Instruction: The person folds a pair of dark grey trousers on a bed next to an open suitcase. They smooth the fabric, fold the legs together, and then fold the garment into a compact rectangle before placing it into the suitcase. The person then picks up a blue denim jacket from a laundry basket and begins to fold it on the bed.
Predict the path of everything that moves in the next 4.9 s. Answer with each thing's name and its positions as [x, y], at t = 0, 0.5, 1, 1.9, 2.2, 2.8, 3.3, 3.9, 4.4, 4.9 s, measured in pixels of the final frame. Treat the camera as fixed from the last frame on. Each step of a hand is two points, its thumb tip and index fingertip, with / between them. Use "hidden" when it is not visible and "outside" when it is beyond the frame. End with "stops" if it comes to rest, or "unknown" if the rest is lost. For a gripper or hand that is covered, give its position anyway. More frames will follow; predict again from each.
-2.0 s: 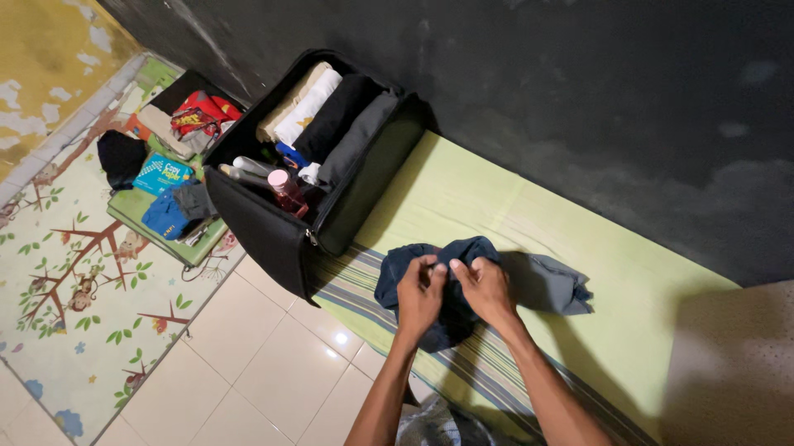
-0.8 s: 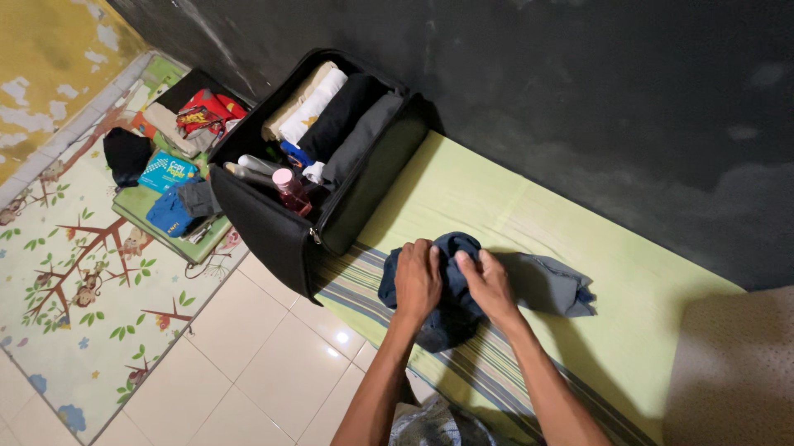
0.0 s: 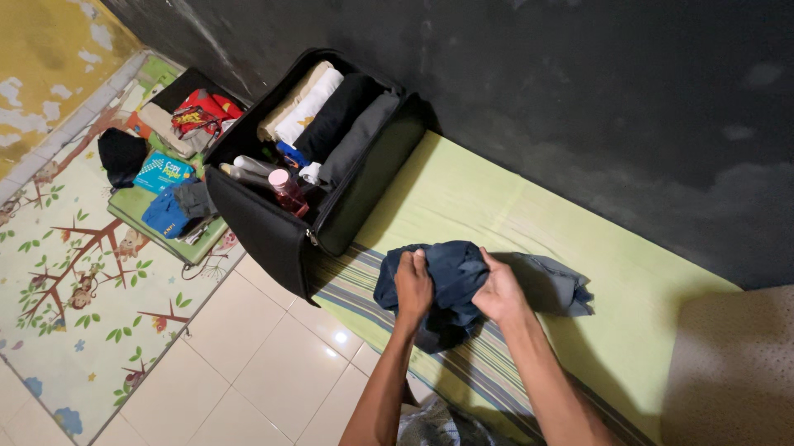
left hand: [419, 248]/[418, 263] [445, 258]/[442, 260] [425, 253]/[426, 257] [413, 248]/[416, 255] [425, 256]/[421, 259] [438, 278]/[441, 271] [433, 275]/[427, 267] [426, 272]/[425, 267] [445, 264]/[428, 258] [421, 247]/[434, 254]
right hand: [481, 248]/[460, 251] [473, 249]/[470, 241] [456, 265]/[464, 240] [470, 263]/[465, 263] [479, 259]/[472, 265] [465, 261]/[465, 253] [477, 253]/[479, 251] [469, 251]/[477, 254] [479, 249]/[473, 255] [479, 245]/[463, 245]

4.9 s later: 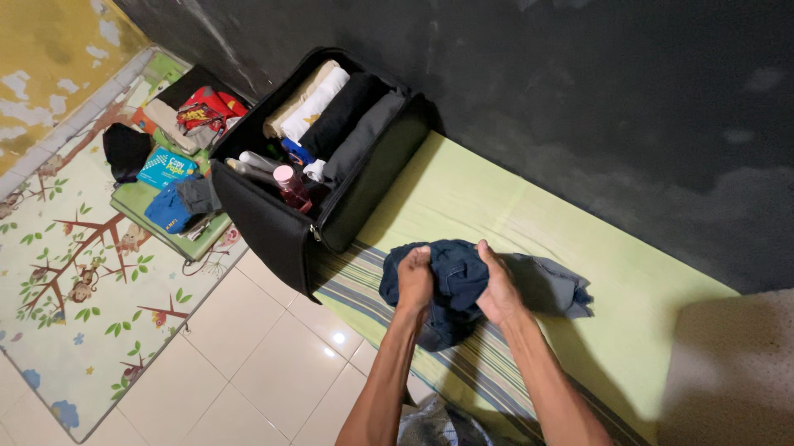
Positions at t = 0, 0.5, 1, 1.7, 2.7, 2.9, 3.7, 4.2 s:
left hand: [425, 246]/[438, 254] [424, 245]/[431, 258] [424, 242]/[429, 252] [468, 276]/[455, 256] [424, 261]/[428, 251] [448, 279]/[443, 264] [441, 258]/[437, 249] [433, 252]/[430, 254]
right hand: [484, 246]/[467, 245] [460, 263]/[472, 250] [472, 257]/[466, 258] [497, 250]/[478, 246] [457, 261]/[460, 253] [463, 255]/[465, 255] [466, 266]/[467, 263] [460, 265]/[464, 263]

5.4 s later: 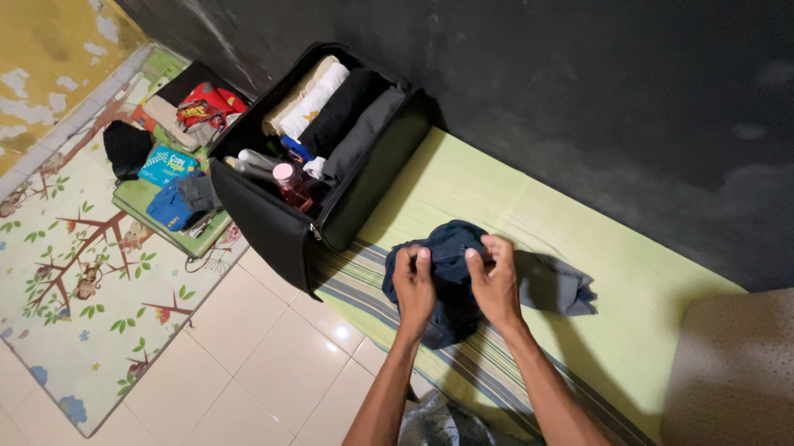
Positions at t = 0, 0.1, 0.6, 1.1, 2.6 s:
left hand: [425, 249]/[427, 252] [425, 248]/[427, 244] [414, 246]/[413, 245] [437, 265]/[444, 255] [424, 259]/[430, 255]
right hand: [472, 253]/[482, 244] [466, 252]/[475, 245] [473, 249]/[481, 264] [465, 253]/[467, 240] [463, 250]/[480, 252]

